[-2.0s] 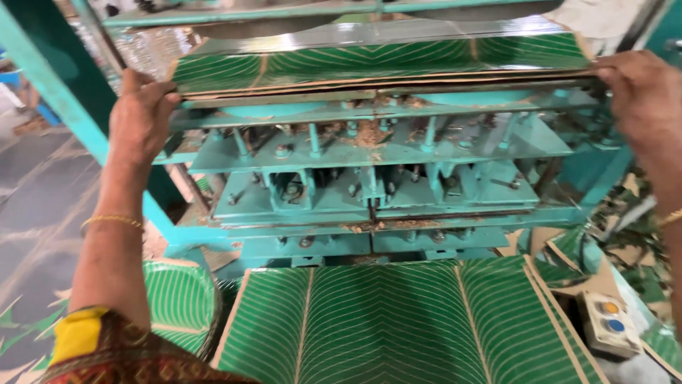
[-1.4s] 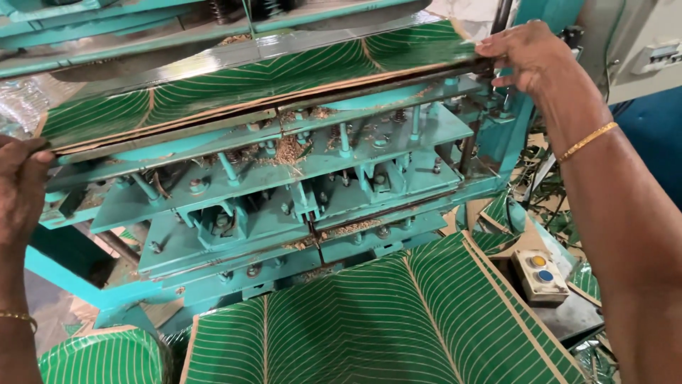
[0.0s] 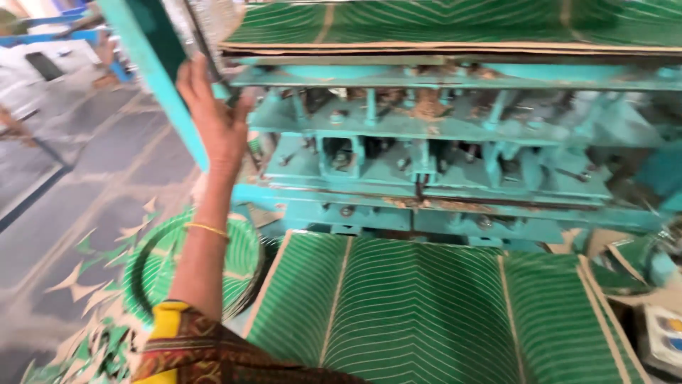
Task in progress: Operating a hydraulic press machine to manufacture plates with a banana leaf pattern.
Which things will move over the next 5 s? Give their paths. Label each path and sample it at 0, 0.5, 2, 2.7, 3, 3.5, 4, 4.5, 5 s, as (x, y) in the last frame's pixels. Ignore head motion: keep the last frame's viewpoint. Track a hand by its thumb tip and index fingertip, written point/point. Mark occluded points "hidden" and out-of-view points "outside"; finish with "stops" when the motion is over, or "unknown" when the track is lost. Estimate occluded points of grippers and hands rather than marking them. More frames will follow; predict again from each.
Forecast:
round green leaf-print plate: hidden hidden hidden hidden hidden hidden (385, 206) (413, 300) (413, 300)
green and brown paper offcut: hidden hidden (311, 173) (311, 173) (311, 173) (391, 161) (441, 264) (472, 360) (472, 360)
green and brown paper offcut: hidden hidden (442, 179) (442, 179) (442, 179) (442, 179) (468, 174) (448, 173) (481, 165)
left hand: (251, 103)/(203, 60) (329, 315)/(319, 277) (332, 306)/(320, 274) (329, 302)/(314, 269) (324, 206)/(294, 173) (352, 224)/(363, 207) (459, 350)/(474, 345) (424, 273)/(426, 258) (406, 297)/(404, 285)

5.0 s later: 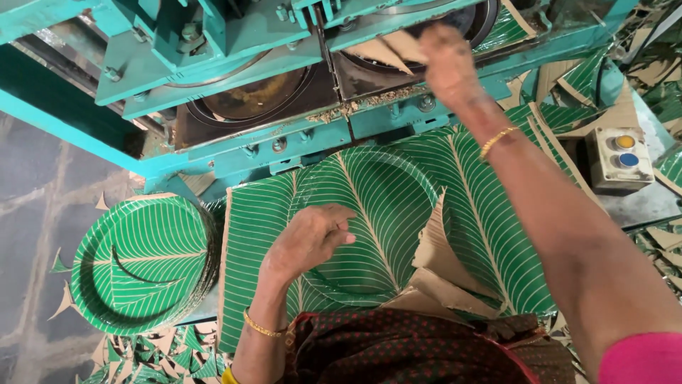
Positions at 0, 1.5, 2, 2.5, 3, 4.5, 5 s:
round green leaf-print plate: hidden hidden hidden (419, 32) (394, 95) (406, 238) (406, 238)
green and brown paper offcut: (392, 50) (649, 222) hidden hidden hidden hidden hidden
left hand: (354, 237)/(349, 223) (473, 141)/(464, 93) (396, 94)/(385, 59) (404, 85)/(364, 56) (405, 169)/(405, 150) (281, 273)/(255, 257) (278, 270)/(262, 257)

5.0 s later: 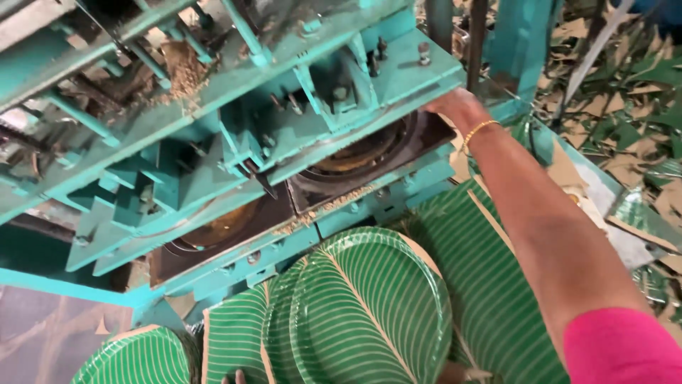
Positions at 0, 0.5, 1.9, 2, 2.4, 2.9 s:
right hand: (414, 82)/(414, 58) (396, 73)/(395, 57) (327, 140)/(330, 108) (314, 135)/(320, 109) (324, 135)/(336, 123) (396, 219)/(395, 162)

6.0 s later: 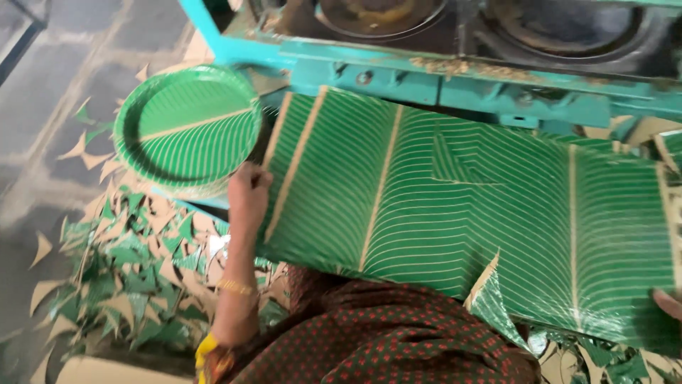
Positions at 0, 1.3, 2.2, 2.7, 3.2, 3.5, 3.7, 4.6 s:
green leaf-print paper sheet: (474, 213) (487, 51) (483, 31) (482, 28) (488, 17) (488, 17) (488, 17) hidden
left hand: (273, 177)/(263, 175) (271, 73)/(270, 63) (291, 29)/(287, 21) (276, 34)/(265, 32) (326, 192)/(316, 159) (334, 192)/(323, 160) stops
right hand: (649, 290)/(639, 306) outside outside (679, 75)/outside (673, 222)/outside (669, 225)/outside (657, 236)/outside (657, 241)/outside

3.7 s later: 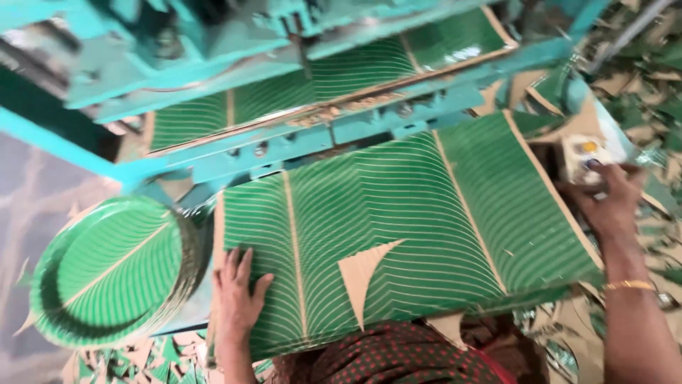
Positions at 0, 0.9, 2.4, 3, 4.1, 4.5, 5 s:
round green leaf-print plate: hidden hidden outside outside outside (10, 349) (10, 349)
left hand: (270, 273)/(247, 249) (271, 272)/(246, 247) outside (167, 232)/(149, 219) (91, 272)/(68, 272) (110, 220)/(13, 202) outside
right hand: (565, 186)/(591, 169) (571, 188)/(602, 171) outside outside unknown

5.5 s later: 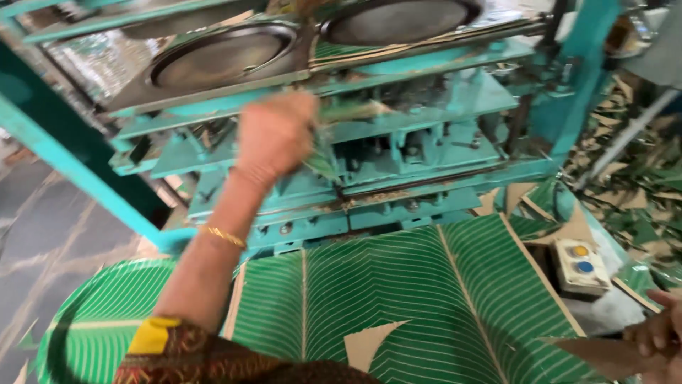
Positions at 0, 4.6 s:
green leaf-print paper sheet: (384, 309) (338, 61)
left hand: (300, 120)/(302, 111) (79, 141)/(102, 131)
right hand: (680, 314)/(655, 309) (612, 25)/(599, 28)

